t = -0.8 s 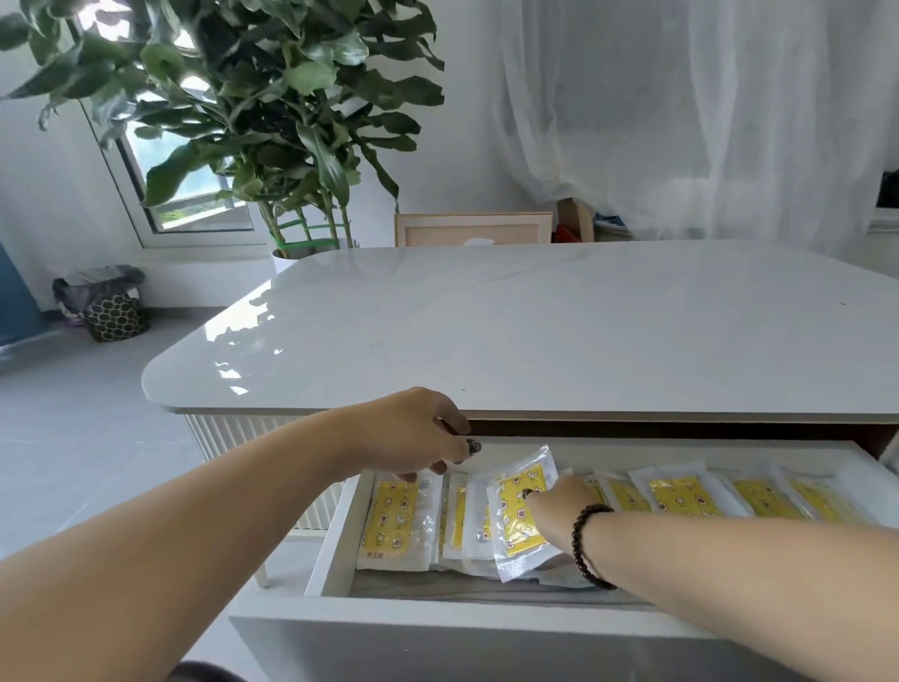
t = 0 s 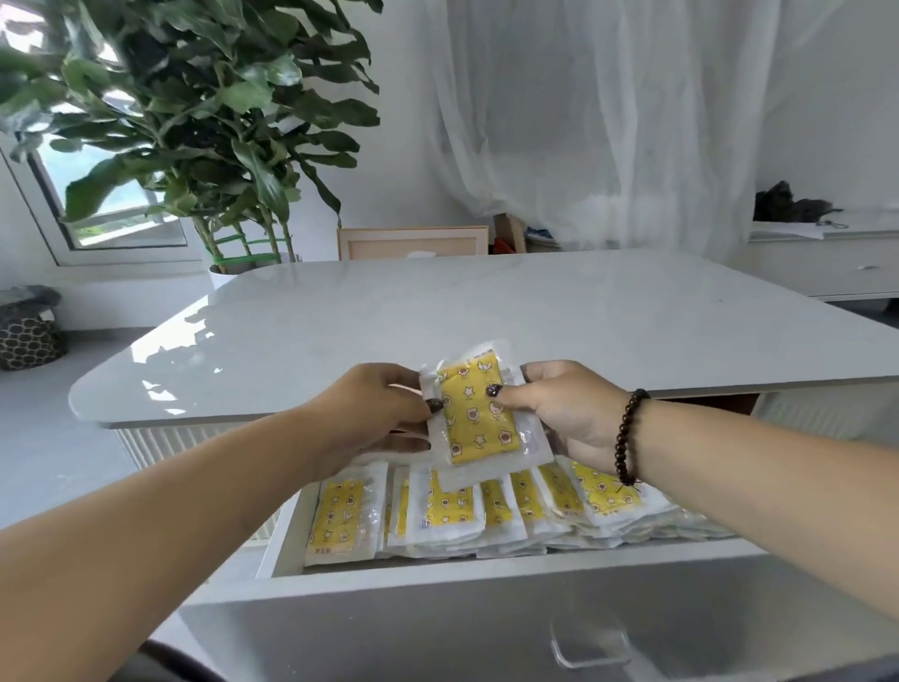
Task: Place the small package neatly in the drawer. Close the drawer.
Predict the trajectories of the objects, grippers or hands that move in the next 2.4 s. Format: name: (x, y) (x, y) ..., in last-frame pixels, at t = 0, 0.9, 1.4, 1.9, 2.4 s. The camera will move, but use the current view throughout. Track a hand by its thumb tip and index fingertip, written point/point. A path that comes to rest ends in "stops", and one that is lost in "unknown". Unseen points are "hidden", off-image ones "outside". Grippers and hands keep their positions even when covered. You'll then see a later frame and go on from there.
small yellow and white packet: (479, 412) (525, 471) (524, 490) stops
white drawer: (541, 548) (541, 548) (541, 548) (550, 548) (533, 508)
left hand: (430, 413)/(435, 397) (449, 430)/(463, 418) (451, 466)/(467, 440) (411, 593)/(420, 568) (412, 492)/(426, 389)
right hand: (489, 403)/(484, 400) (531, 476)/(558, 469) (546, 451)/(552, 453) (595, 566)/(577, 549) (561, 479)/(523, 402)

